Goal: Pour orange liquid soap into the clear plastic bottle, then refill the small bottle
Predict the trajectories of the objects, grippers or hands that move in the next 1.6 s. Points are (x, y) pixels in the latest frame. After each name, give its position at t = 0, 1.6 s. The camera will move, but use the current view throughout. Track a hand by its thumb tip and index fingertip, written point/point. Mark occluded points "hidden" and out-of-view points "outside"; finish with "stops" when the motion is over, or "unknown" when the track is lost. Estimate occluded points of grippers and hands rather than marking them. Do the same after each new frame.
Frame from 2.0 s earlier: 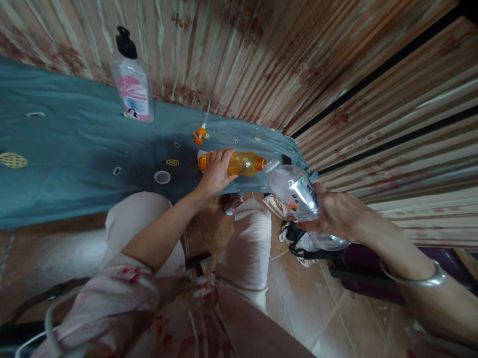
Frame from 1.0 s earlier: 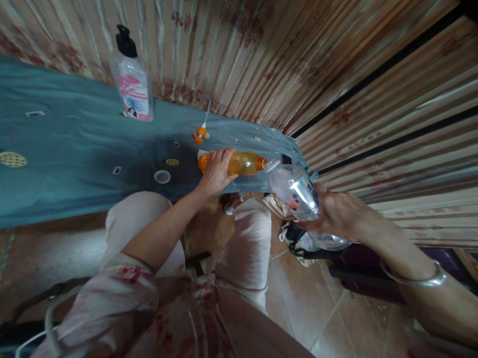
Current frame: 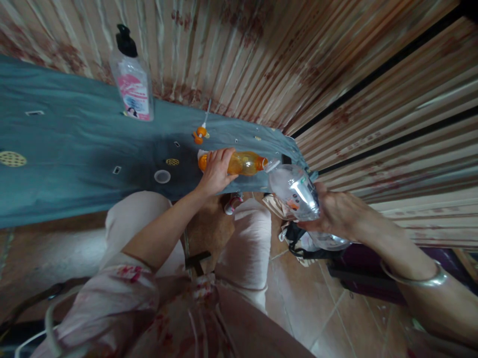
orange translucent soap bottle: (235, 162) (228, 155)
large clear plastic bottle: (294, 191) (257, 188)
left hand: (237, 176)/(236, 151) (229, 167)/(221, 143)
right hand: (301, 221)/(314, 196) (249, 206)/(262, 182)

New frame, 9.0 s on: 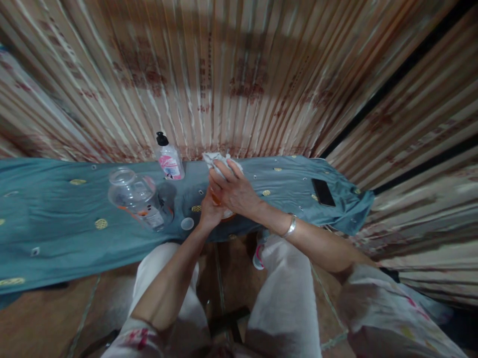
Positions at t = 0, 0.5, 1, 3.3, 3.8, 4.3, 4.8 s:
orange translucent soap bottle: (217, 195) (229, 189) (229, 188) (234, 188) stops
white tissue: (221, 162) (230, 173) hidden (242, 195) (248, 193) (253, 186) (254, 181)
left hand: (230, 202)/(222, 190) (238, 204)/(223, 188) (237, 204)/(223, 189) (236, 205)/(228, 182) (236, 205)/(228, 180) (237, 200)/(225, 178) (240, 200)/(224, 177)
right hand: (215, 189)/(205, 183) (217, 170)/(221, 167) unknown

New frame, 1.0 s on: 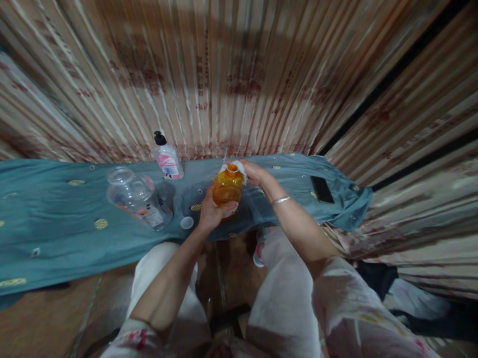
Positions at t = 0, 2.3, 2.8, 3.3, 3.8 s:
white tissue: hidden (241, 193) (246, 191) (252, 184) (253, 179)
left hand: (236, 203)/(222, 187) (235, 203)/(227, 180) (235, 203)/(226, 178) (236, 199)/(224, 176) (239, 198)/(223, 176)

